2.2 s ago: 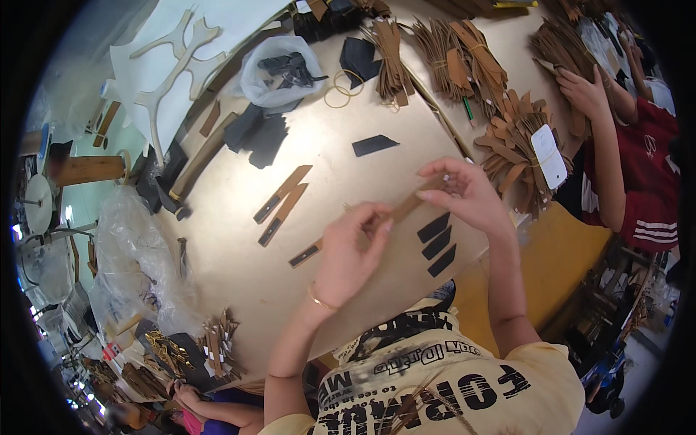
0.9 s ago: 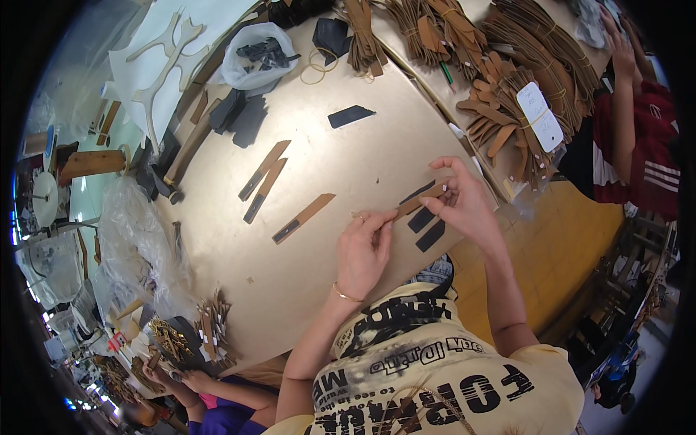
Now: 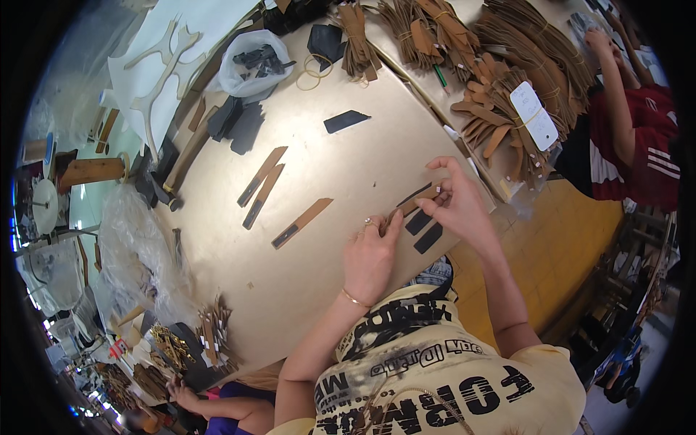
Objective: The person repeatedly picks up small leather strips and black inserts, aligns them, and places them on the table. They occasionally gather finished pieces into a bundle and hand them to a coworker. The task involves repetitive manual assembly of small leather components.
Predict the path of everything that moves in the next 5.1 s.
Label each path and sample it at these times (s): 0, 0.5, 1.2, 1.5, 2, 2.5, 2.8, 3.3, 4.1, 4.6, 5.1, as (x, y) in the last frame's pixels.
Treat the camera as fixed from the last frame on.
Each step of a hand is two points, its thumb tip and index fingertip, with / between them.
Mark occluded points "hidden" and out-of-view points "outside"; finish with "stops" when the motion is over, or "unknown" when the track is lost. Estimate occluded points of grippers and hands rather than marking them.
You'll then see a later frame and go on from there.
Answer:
brown leather strip: (406, 208) (405, 207) (404, 207) (404, 205) (406, 205) (404, 209) (407, 207) (408, 205) (400, 204) (387, 209) (386, 205)
black angled insert: (414, 194) (414, 194) (414, 194) (414, 194) (414, 194) (414, 194) (414, 194) (414, 194) (414, 194) (387, 205) (386, 203)
left hand: (385, 238)/(397, 212) (387, 238)/(397, 211) (388, 234)/(397, 210) (383, 234)/(394, 209) (408, 238)/(420, 204) (409, 239)/(416, 209) (405, 241)/(419, 205) (405, 240)/(418, 204) (378, 226)/(370, 215) (372, 219)/(366, 211) (376, 213)/(370, 210)
right hand: (423, 203)/(430, 169) (431, 193)/(443, 165) (433, 208)/(427, 190) (442, 193)/(445, 174) (434, 196)/(443, 191) (431, 210)/(439, 205) (437, 195)/(446, 192) (435, 194)/(443, 190) (403, 231)/(396, 207) (398, 204)/(395, 200) (399, 202)/(397, 197)

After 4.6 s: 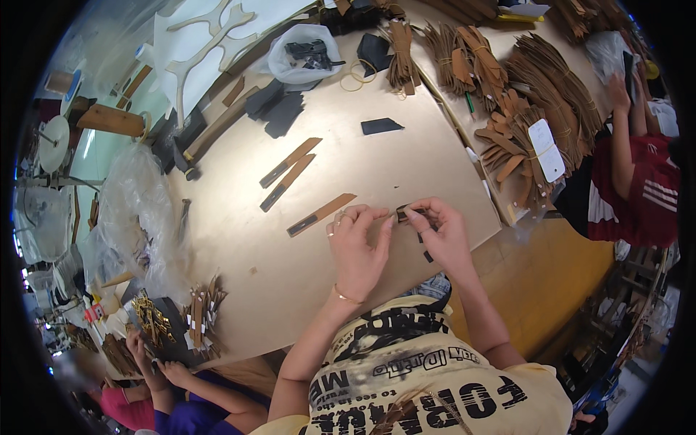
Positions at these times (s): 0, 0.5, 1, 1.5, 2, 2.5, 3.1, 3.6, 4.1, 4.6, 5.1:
brown leather strip: (403, 215) (402, 213) (409, 207) (408, 206) (409, 203) (417, 188) (414, 199) (408, 206) (404, 207) stops
black angled insert: (405, 211) (404, 210) (411, 202) (409, 200) (411, 198) (418, 180) (415, 191) (408, 200) (403, 203) stops
bunch of white paper slips: hidden hidden hidden hidden hidden hidden hidden (215, 152) (232, 142) stops
left hand: (389, 222)/(384, 214) (391, 218)/(386, 215) (147, 229)/(140, 225) (158, 221)/(155, 211) (160, 219)/(155, 214) (155, 211)/(157, 208) (128, 240)/(126, 239) (217, 168)/(212, 149) (219, 169)/(217, 156) (380, 235)/(391, 224) (374, 227)/(383, 210)
right hand: (413, 212)/(411, 209) (414, 211)/(412, 207) (418, 202)/(416, 199) (416, 201)/(416, 200) (421, 199)/(421, 199) (423, 182)/(422, 178) (421, 192)/(421, 191) (413, 201)/(414, 200) (411, 205)/(411, 203) stops

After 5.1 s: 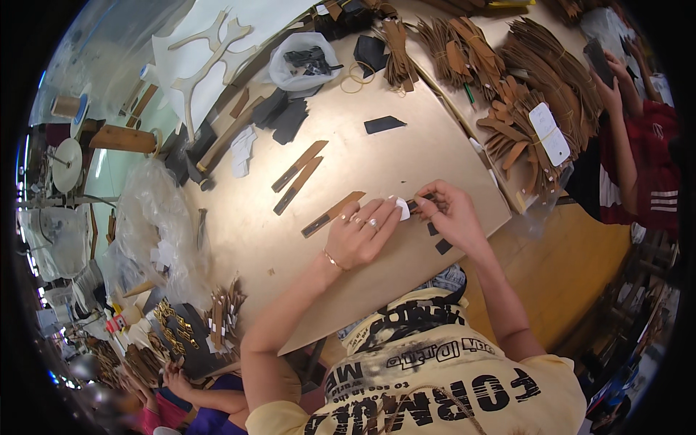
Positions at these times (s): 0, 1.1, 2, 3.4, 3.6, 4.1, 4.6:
brown leather strip: (413, 206) (396, 213) (311, 241) hidden hidden hidden hidden
brown leather strip: (332, 213) (332, 213) (332, 213) (332, 213) (328, 218) (336, 215) (360, 208)
black angled insert: (414, 202) (420, 200) (321, 235) hidden hidden hidden hidden
wide black angled piece: (384, 124) (384, 124) (384, 124) (384, 124) (384, 124) (384, 124) (374, 143)
white paper slip: hidden hidden hidden (226, 213) (247, 230) hidden hidden
left hand: (385, 223)/(392, 205) (376, 226)/(387, 210) (309, 249)/(306, 239) (224, 210)/(224, 211) (241, 232)/(237, 229) (334, 225)/(333, 213) (350, 223)/(355, 220)
right hand: (420, 200)/(418, 197) (398, 236)/(403, 212) (394, 223)/(389, 198) (393, 207)/(393, 195) (346, 220)/(339, 209) (352, 223)/(336, 207) (381, 177)/(381, 140)

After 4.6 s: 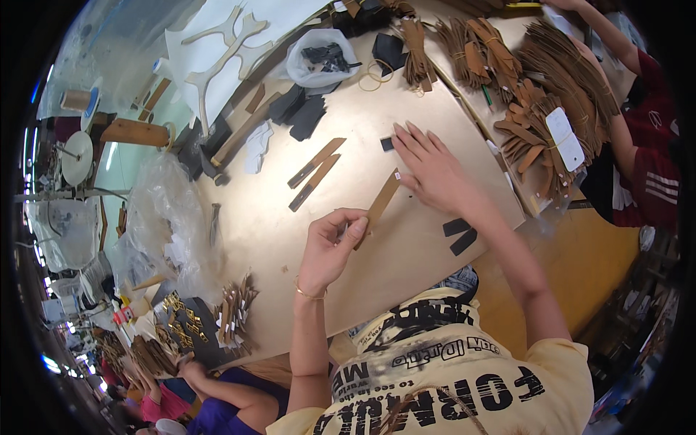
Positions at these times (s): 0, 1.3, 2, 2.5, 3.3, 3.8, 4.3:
brown leather strip: (377, 208) (451, 231) (451, 229) (453, 228) (455, 227) (448, 228) (400, 222)
wide black angled piece: (391, 142) (403, 184) stops
left hand: (366, 221)/(371, 219) (428, 237)/(425, 233) (429, 237)/(424, 235) (430, 245)/(437, 231) (422, 251)/(437, 232) (422, 241)/(431, 228) (379, 244)/(384, 232)
right hand: (397, 177)/(398, 139) (466, 229)/(470, 208) (466, 226)/(478, 203) (464, 224)/(479, 202) (477, 225)/(488, 208) (463, 236)/(456, 223) (523, 100)/(529, 82)

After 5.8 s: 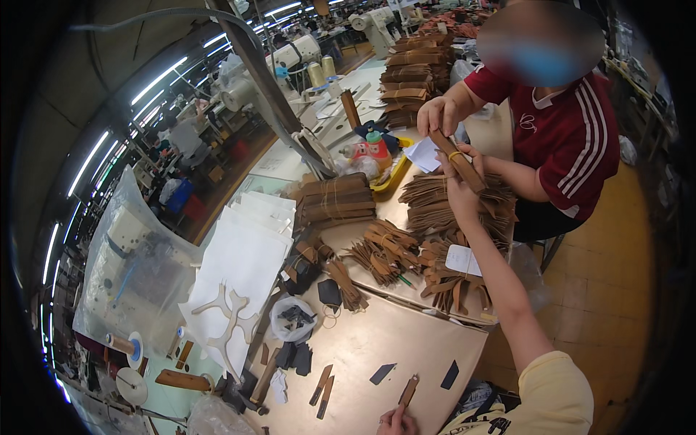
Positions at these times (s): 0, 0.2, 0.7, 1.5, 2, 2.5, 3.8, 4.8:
banded bundle of brown leather strips: (457, 159) (461, 155) (455, 156) (423, 188) (420, 190) (413, 200) (408, 237) (402, 251)
right hand: (441, 158)/(453, 148) (452, 157)/(460, 146) (448, 158)/(453, 151) (411, 188)/(422, 200) (411, 192)/(423, 205) (416, 194)/(411, 192) (419, 247)/(398, 189) (397, 269)/(388, 225)

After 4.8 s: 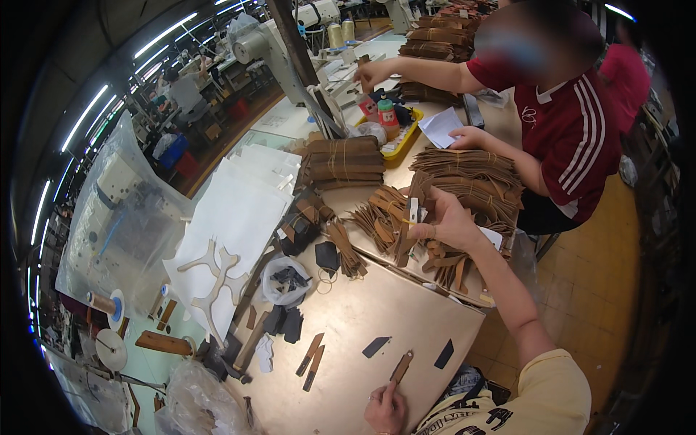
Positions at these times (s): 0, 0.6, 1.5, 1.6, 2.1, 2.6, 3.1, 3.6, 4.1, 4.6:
banded bundle of brown leather strips: (413, 217) (411, 224) (413, 123) (396, 113) (321, 154) (315, 191) hidden hidden hidden (362, 174)
right hand: (408, 235)/(401, 190) (408, 242)/(401, 200) (409, 126)/(418, 96) (396, 117)/(405, 83) (341, 161)/(336, 143) (337, 198)/(333, 186) (363, 180)/(360, 169) (437, 358)/(414, 356) (423, 374)/(408, 361) (412, 386)/(397, 373)

